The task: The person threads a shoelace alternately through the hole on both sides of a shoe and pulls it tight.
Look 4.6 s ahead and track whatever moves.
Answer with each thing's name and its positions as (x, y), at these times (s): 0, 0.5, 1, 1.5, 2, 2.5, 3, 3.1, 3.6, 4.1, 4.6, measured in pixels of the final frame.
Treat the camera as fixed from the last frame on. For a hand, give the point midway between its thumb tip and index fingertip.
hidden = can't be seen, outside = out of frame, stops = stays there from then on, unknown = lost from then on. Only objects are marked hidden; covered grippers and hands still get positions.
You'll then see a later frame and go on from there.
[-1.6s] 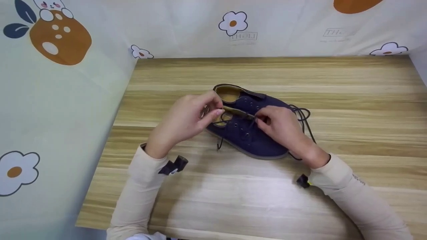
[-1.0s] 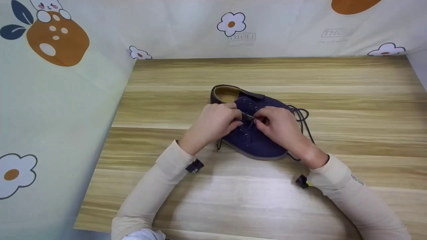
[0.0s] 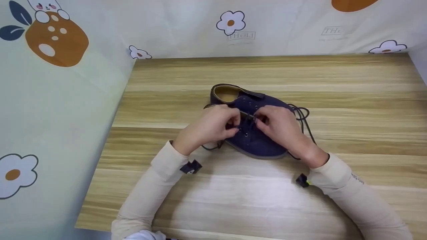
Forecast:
dark navy shoelace: (242, 127) (248, 124) (243, 122) (245, 122) (245, 123) (242, 120) (238, 119) (238, 119) (240, 117) (239, 117) (236, 117)
left hand: (234, 129) (239, 131) (232, 125) (237, 122) (237, 127) (234, 117) (228, 105) (228, 106) (232, 105) (230, 106) (224, 125)

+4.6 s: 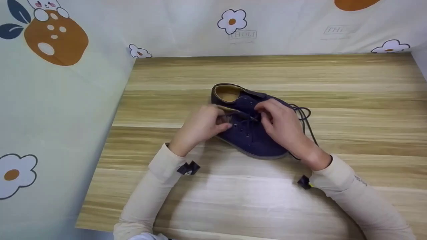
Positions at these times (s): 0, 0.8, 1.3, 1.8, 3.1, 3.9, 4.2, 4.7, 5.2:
dark navy shoelace: (237, 117) (234, 111) (240, 117) (245, 119) (225, 122) (250, 120) (249, 120) (239, 116) (240, 116)
left hand: (225, 125) (218, 110) (227, 123) (227, 125) (213, 125) (246, 121) (240, 126) (224, 123) (220, 127)
right hand: (256, 113) (253, 117) (253, 117) (251, 119) (251, 118) (252, 117) (252, 118) (252, 117) (252, 114)

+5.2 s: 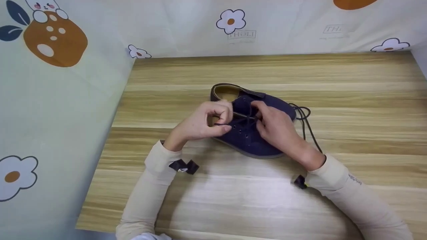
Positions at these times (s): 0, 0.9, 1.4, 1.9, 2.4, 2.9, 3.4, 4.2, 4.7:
dark navy shoelace: (239, 117) (223, 116) (225, 112) (227, 114) (237, 111) (247, 117) (241, 117) (236, 111) (236, 113)
left hand: (219, 128) (205, 110) (207, 104) (218, 106) (226, 108) (228, 124) (230, 129) stops
right hand: (252, 114) (251, 114) (251, 115) (251, 108) (241, 113) (244, 112) (239, 120) (234, 124) (233, 127)

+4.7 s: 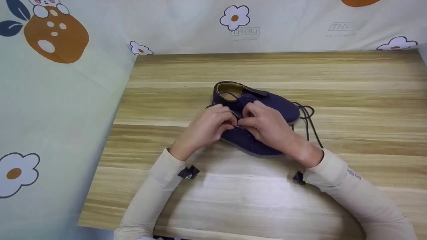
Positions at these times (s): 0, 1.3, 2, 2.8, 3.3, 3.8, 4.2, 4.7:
dark navy shoelace: (239, 112) (237, 107) (227, 155) (242, 121) (228, 120) (230, 141) (228, 142) (226, 153)
left hand: (232, 127) (230, 126) (231, 125) (223, 121) (215, 118) (210, 116) (213, 116) (220, 117)
right hand: (236, 125) (227, 134) (210, 191) (240, 102) (224, 107) (224, 114) (229, 116) (232, 111)

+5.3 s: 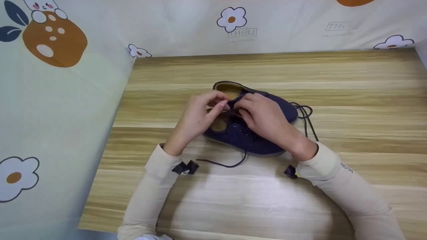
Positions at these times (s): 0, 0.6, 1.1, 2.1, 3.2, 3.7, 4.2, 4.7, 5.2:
dark navy shoelace: (237, 155) (240, 153) (227, 115) (236, 119) (237, 120) (240, 120) (238, 110) (225, 98) (196, 100)
left hand: (224, 102) (213, 124) (215, 113) (224, 125) (225, 128) (234, 122) (232, 111) (215, 94) (162, 76)

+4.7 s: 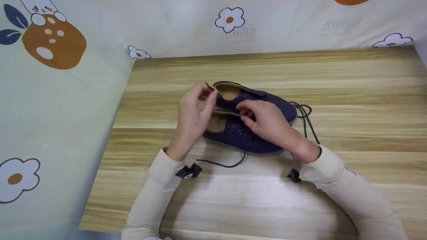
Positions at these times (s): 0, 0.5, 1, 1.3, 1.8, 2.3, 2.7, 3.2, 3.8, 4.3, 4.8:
dark navy shoelace: (223, 98) (194, 101) (221, 113) (223, 121) (238, 162) (239, 161) (227, 123) (222, 123) (222, 126) (238, 121) (238, 121)
left hand: (213, 94) (160, 77) (214, 116) (215, 123) (223, 158) (221, 161) (215, 120) (209, 125) (212, 128) (216, 110) (232, 102)

